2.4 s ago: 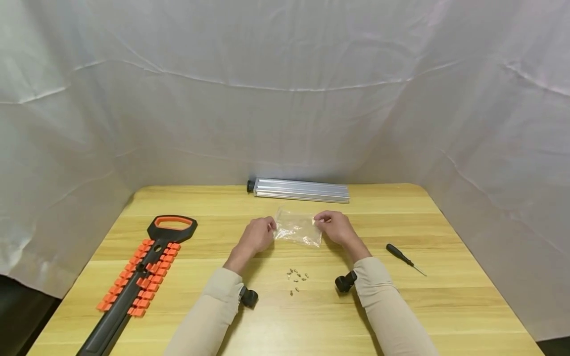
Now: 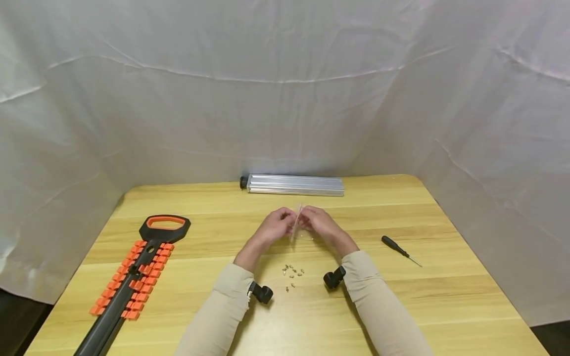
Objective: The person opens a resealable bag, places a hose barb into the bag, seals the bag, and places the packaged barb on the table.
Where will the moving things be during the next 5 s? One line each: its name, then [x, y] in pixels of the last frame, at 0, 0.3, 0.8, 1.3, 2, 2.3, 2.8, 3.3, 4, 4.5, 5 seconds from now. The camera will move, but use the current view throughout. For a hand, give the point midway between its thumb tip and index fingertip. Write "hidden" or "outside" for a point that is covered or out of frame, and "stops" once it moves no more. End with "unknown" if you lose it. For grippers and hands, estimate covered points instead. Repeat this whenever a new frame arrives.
clear resealable plastic bag: [298, 224] [299, 225] [299, 225] [297, 222] [294, 221] [292, 222] [291, 226] [289, 228] [287, 226] stops
left hand: [297, 217] [297, 214] [298, 223] [288, 220] [284, 219] [281, 217] [277, 219] [276, 222] [275, 222] [278, 238] [285, 262]
right hand: [300, 214] [298, 214] [300, 218] [304, 216] [300, 217] [300, 217] [293, 217] [291, 220] [286, 220] stops

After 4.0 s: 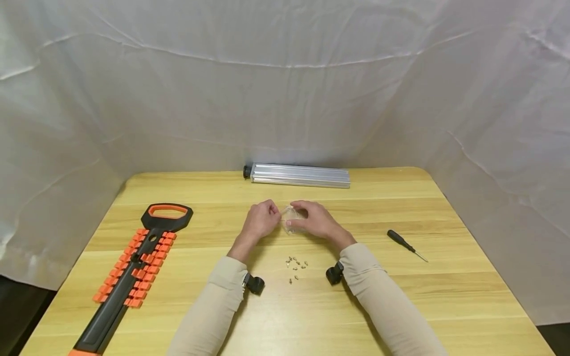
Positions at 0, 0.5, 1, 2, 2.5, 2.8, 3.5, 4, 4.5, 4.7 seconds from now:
small brass hose barb: [290, 258] [290, 258] [290, 258] [290, 257] [279, 220] [280, 216] [285, 217] [285, 216] [286, 220] [286, 220]
left hand: [279, 215] [282, 231] [289, 256] [290, 253] [279, 222] [280, 218] [286, 220] [284, 218] [281, 223] [284, 233]

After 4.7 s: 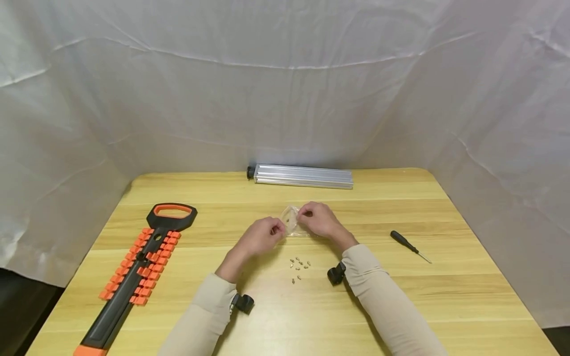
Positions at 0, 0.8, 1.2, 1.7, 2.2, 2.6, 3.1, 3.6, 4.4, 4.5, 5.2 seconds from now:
small brass hose barb: [292, 260] [292, 260] [293, 260] [291, 257] [284, 227] [287, 216] [287, 217] hidden hidden hidden hidden
left hand: [286, 233] [296, 260] [295, 262] [293, 258] [286, 228] [288, 217] [288, 219] [284, 228] [292, 252] [293, 254] [296, 268]

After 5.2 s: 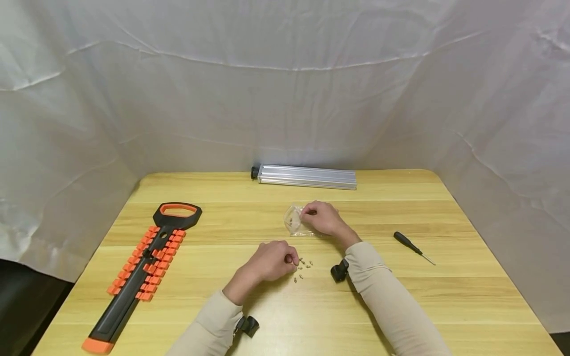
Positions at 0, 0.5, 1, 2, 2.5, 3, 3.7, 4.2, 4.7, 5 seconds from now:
small brass hose barb: [295, 266] [295, 263] [292, 238] [290, 217] hidden hidden hidden hidden hidden hidden
small brass hose barb: [301, 260] [301, 260] [301, 260] [301, 260] [301, 260] [301, 260] [301, 260] [300, 260] [298, 258] [291, 233]
left hand: [298, 267] [298, 264] [296, 240] [291, 218] [293, 224] [303, 239] [303, 261] [302, 262] [299, 259] [293, 237]

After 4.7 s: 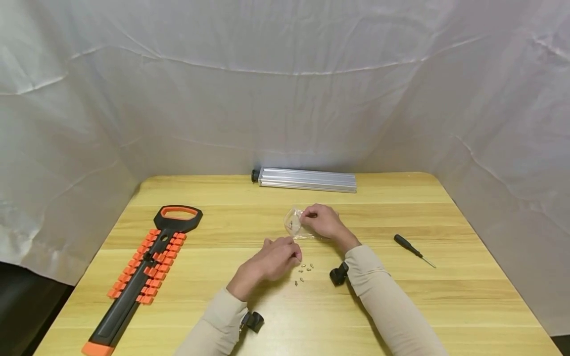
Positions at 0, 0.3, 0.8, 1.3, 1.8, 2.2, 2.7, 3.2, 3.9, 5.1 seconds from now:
small brass hose barb: [299, 260] [292, 235] [290, 221] [290, 219] hidden hidden hidden hidden hidden hidden
small brass hose barb: [296, 283] [296, 283] [296, 283] [296, 283] [296, 283] [296, 283] [296, 283] [296, 284] [295, 273] [292, 222]
left hand: [300, 262] [294, 240] [290, 223] [291, 219] [293, 234] [300, 253] [298, 277] [298, 286] [298, 271] [294, 223]

